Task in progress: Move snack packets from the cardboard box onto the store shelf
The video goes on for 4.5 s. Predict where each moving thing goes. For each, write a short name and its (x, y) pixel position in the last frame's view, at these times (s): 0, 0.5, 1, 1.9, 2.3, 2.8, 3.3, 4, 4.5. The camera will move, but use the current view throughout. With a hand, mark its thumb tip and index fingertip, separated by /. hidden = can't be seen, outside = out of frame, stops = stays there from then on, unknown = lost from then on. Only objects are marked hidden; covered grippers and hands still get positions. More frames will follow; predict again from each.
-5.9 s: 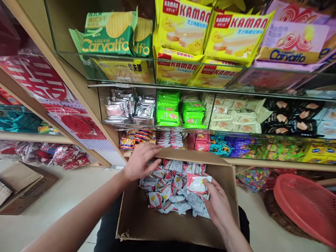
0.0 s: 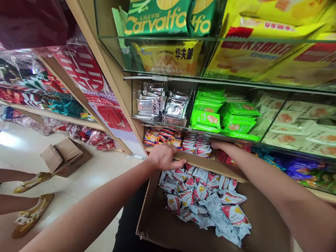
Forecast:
cardboard box: (210, 206) (208, 218) (215, 236) (217, 232) (217, 232) (217, 232) (207, 216) (210, 203) (209, 207)
red and white snack packet: hidden hidden (205, 189) (220, 210) (221, 221) (222, 220) (226, 152) hidden hidden
left hand: (185, 162)/(175, 156) (185, 162)/(176, 155) (189, 180)/(196, 166) (223, 225)/(208, 194) (218, 215)/(210, 194) (218, 215)/(217, 188) (187, 165)/(185, 156) (183, 162)/(179, 156) (184, 162)/(179, 155)

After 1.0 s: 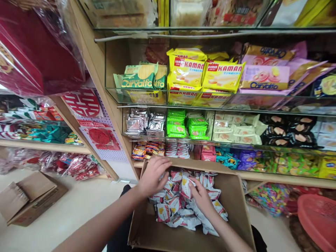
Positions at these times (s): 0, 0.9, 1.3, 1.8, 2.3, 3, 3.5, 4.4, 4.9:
cardboard box: (190, 209) (192, 206) (192, 206) (192, 206) (189, 205) (190, 193) (190, 197) (190, 209) (193, 205)
red and white snack packet: (187, 185) (192, 190) (192, 196) (192, 194) (197, 153) hidden hidden hidden hidden
red and white snack packet: (218, 208) (218, 208) (218, 208) (218, 208) (218, 208) (218, 208) (218, 208) (213, 203) (201, 194)
left hand: (169, 173)/(173, 162) (192, 196)/(184, 182) (188, 189)/(185, 180) (187, 188)/(189, 175) (169, 166)/(168, 161) (167, 165)/(164, 162) (167, 165)/(164, 161) (167, 165)/(167, 159) (200, 182)/(199, 191)
right hand: (190, 183)/(187, 177) (204, 186)/(201, 186) (199, 193)/(199, 188) (199, 195)/(205, 196) (203, 155)/(200, 156) (186, 148)/(188, 149) unknown

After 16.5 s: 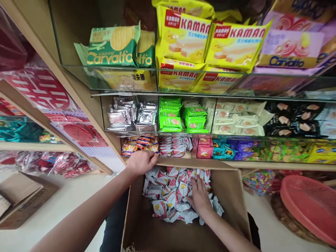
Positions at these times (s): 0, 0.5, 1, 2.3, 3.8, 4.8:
cardboard box: (185, 210) (188, 206) (191, 210) (186, 210) (181, 199) (186, 206)
red and white snack packet: hidden (198, 199) (196, 208) (213, 154) (190, 153) hidden
left hand: (158, 155)/(152, 160) (157, 153)/(155, 154) (191, 192)/(189, 203) (176, 169)/(176, 159) (176, 169)/(170, 160) (175, 170)/(171, 158)
right hand: (191, 195)/(190, 178) (197, 198)/(199, 196) (208, 195)/(202, 205) (215, 160)/(217, 155) (187, 153)/(190, 153) (185, 195)/(183, 184)

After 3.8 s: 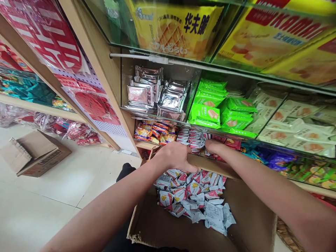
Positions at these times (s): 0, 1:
cardboard box: (202, 206) (206, 215)
right hand: (203, 149)/(206, 149) (194, 192)/(193, 180)

